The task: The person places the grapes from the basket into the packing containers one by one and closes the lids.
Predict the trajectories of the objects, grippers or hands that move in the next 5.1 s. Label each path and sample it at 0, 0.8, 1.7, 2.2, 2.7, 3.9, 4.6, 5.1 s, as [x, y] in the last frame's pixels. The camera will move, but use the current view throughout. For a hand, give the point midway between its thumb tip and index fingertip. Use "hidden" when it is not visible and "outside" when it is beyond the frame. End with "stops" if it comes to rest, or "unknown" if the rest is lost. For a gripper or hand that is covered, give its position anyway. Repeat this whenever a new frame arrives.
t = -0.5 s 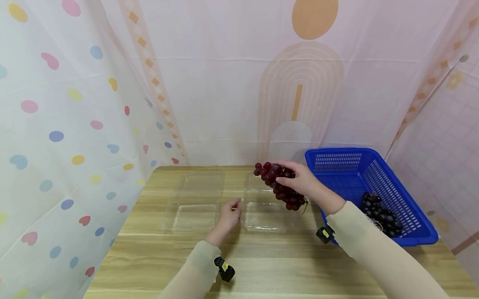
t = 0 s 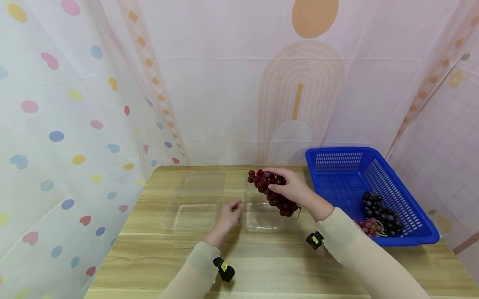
dark red grape bunch: [274, 192] [267, 201] [261, 205] [261, 207] [263, 209] [263, 208] stops
right hand: [254, 178] [248, 190] [244, 201] [242, 206] [249, 202] [254, 201] [254, 196] [272, 174]

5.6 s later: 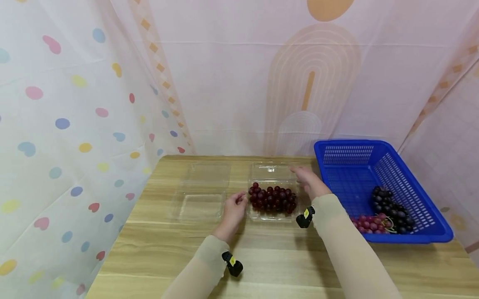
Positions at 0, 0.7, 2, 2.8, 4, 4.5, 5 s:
right hand: [279, 168] [285, 159] [287, 182] [290, 196] [285, 214] [285, 215] [291, 210]

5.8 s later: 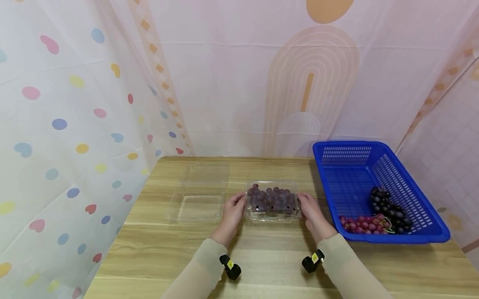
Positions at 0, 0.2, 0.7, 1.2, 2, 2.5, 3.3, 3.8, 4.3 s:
left hand: [234, 195] [234, 195] [236, 201] [238, 213] [237, 212] [237, 210] [238, 209] [237, 210] [244, 221]
right hand: [286, 192] [286, 191] [286, 190] [286, 189] [286, 188] [285, 187] [284, 183] [275, 193] [292, 200]

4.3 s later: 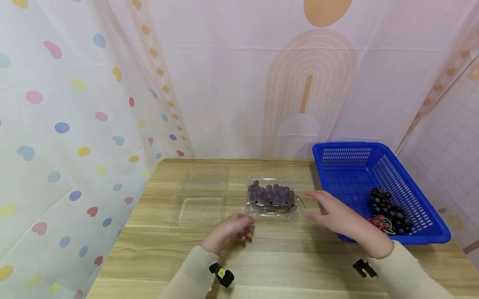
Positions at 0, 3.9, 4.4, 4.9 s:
black grape bunch: [391, 211] [363, 194] stops
left hand: [244, 222] [317, 200] stops
right hand: [292, 201] [344, 188] unknown

